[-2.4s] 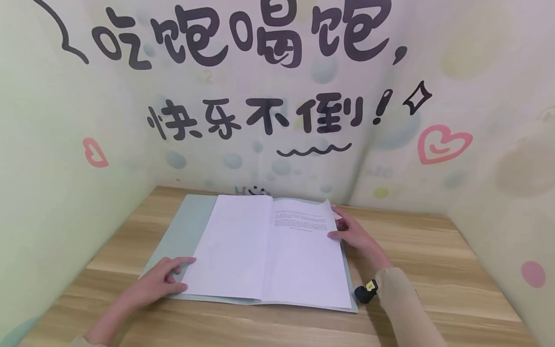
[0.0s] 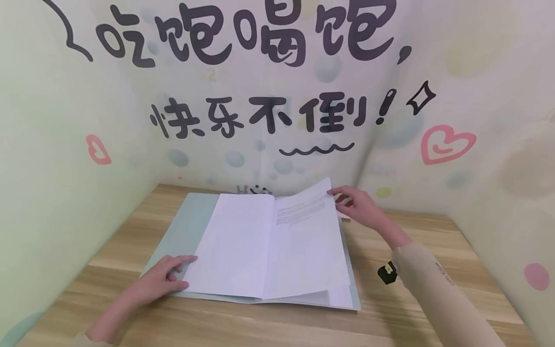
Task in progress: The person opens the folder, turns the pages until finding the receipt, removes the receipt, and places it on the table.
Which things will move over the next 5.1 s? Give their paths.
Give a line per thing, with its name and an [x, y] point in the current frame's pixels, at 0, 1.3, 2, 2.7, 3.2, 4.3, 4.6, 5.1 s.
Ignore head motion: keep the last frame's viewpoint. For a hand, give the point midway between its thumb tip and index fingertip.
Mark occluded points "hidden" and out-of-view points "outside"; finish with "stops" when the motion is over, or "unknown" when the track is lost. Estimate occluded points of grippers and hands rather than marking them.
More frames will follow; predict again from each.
white page with a short paragraph: [306, 242] [264, 232] [235, 238] [231, 244] stops
right hand: [331, 199] [257, 171] [223, 189] [217, 212] [218, 219] [216, 225] [230, 216] [275, 204]

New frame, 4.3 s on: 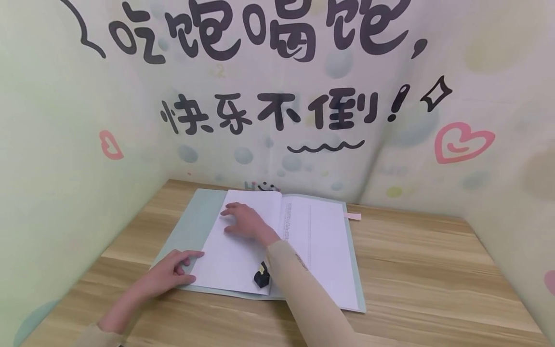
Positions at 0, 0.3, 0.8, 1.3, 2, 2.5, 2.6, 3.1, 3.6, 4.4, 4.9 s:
right hand: [223, 222] [237, 213] [283, 201] [313, 199] [338, 214] [340, 221] [340, 221] [340, 219] [339, 218] stops

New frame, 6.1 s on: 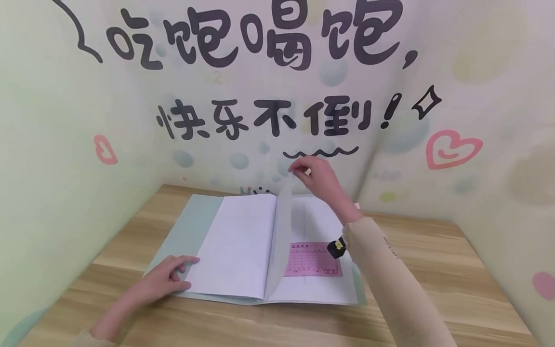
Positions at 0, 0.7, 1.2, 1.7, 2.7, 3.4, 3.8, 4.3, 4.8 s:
white page with vertical text lines: [281, 236] [245, 239] [234, 237] [233, 242] [234, 247] [236, 247] stops
right hand: [291, 171] [244, 179] [226, 190] [220, 205] [220, 221] [220, 230] [221, 231] [222, 231] [234, 222]

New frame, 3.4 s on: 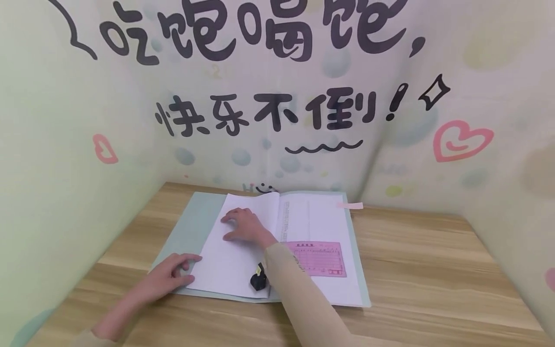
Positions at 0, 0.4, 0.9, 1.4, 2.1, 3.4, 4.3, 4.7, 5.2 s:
right hand: [223, 228] [224, 229] [224, 229] [235, 220] [279, 216] [335, 255] [336, 269] [336, 265] [339, 256]

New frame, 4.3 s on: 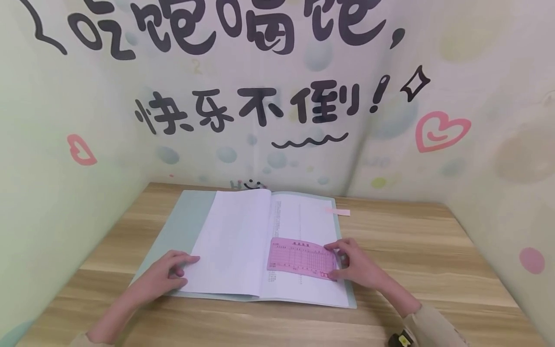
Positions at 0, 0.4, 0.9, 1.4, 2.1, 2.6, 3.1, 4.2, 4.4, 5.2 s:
pink receipt: [303, 258] [302, 256] [304, 253] [307, 245] [308, 245] [319, 233] [335, 231] [375, 231] [379, 233] [383, 237]
right hand: [325, 262] [324, 258] [328, 249] [330, 247] [331, 243] [344, 231] [360, 227] [395, 225] [399, 225] [402, 238]

